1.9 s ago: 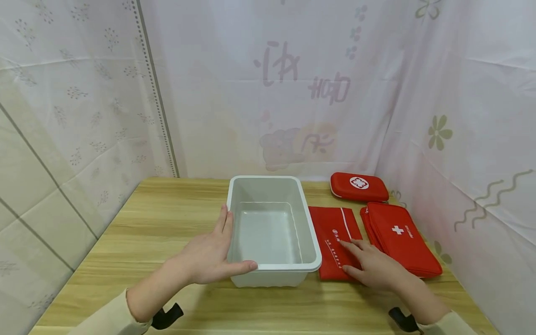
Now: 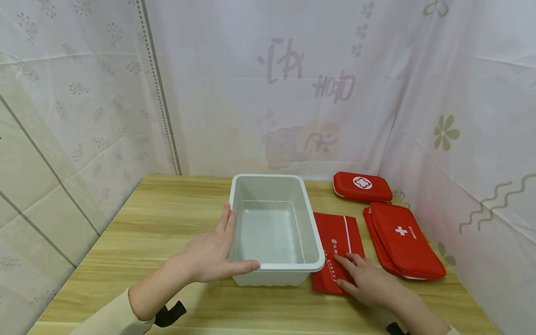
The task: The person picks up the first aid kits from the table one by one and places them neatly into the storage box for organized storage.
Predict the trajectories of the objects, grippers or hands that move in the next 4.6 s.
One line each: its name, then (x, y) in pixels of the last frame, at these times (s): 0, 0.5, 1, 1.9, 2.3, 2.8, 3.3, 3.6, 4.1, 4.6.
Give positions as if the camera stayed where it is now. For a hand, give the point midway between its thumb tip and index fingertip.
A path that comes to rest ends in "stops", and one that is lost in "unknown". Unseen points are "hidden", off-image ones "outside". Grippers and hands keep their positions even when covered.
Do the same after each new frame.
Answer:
flat red pouch with white stripe: (339, 252) (339, 258) (339, 258) (342, 253) (347, 244) (357, 231) (362, 220) (363, 208) (356, 188) (331, 186)
right hand: (345, 273) (346, 267) (358, 239) (353, 231) (363, 223) (374, 209) (382, 195) (386, 183) (382, 163) (353, 158)

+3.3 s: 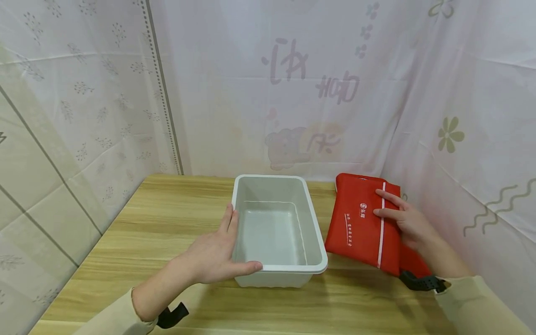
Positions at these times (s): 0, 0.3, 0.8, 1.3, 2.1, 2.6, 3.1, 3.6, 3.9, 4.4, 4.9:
flat red pouch with white stripe: (365, 221) (366, 210) (359, 190) (334, 187) (285, 189) (275, 206) (268, 220) (263, 223) (263, 227) (270, 229) (268, 233)
right hand: (386, 197) (390, 185) (385, 164) (357, 159) (303, 158) (288, 173) (277, 190) (272, 196) (271, 201) (285, 201) (291, 197)

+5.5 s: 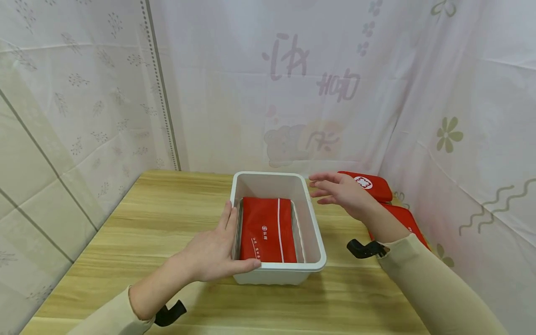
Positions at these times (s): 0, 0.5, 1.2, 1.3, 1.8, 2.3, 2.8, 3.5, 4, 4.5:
red first aid bag with white cross: (405, 235) (405, 235) (405, 235) (405, 235) (403, 241) (400, 242) (384, 244) (368, 243) (359, 242) (351, 244)
right hand: (321, 182) (343, 195) (387, 212) (394, 213) (413, 227) (411, 234) (400, 236) (379, 233) (370, 233) (361, 236)

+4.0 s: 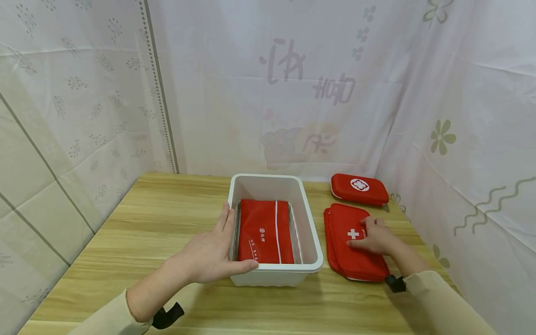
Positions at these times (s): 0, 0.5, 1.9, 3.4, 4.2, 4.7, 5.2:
red first aid bag with white cross: (355, 242) (347, 244) (344, 247) (351, 235) (363, 218) (365, 198) (346, 194)
right hand: (367, 234) (358, 237) (360, 216) (374, 203) (392, 190) (399, 174) (378, 166)

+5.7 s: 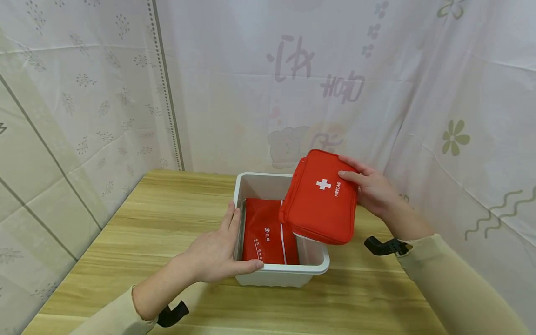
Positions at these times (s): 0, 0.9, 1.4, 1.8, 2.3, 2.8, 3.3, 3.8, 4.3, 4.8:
red first aid bag with white cross: (320, 195) (275, 202) (267, 216) (266, 221) (265, 227) (270, 231) stops
right hand: (349, 163) (294, 163) (279, 178) (277, 184) (282, 192) (297, 184) (336, 176) (365, 188) (361, 191) (359, 194)

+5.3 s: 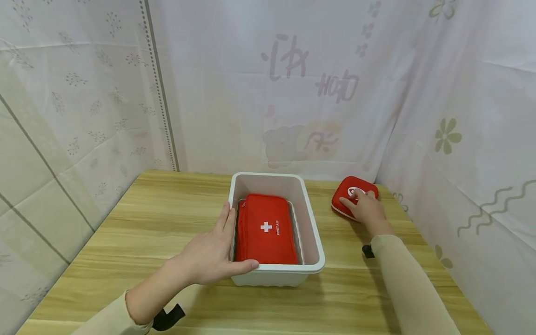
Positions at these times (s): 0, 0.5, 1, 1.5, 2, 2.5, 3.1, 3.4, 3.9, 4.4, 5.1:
red hard case with round white emblem: (354, 196) (352, 202) (350, 212) (348, 224) (349, 237) (350, 248) (351, 249) (350, 249) (351, 246) (350, 240) (358, 231)
right hand: (357, 197) (358, 208) (356, 221) (356, 236) (355, 249) (353, 261) (364, 217) (359, 227) (360, 216) (362, 209) (371, 198)

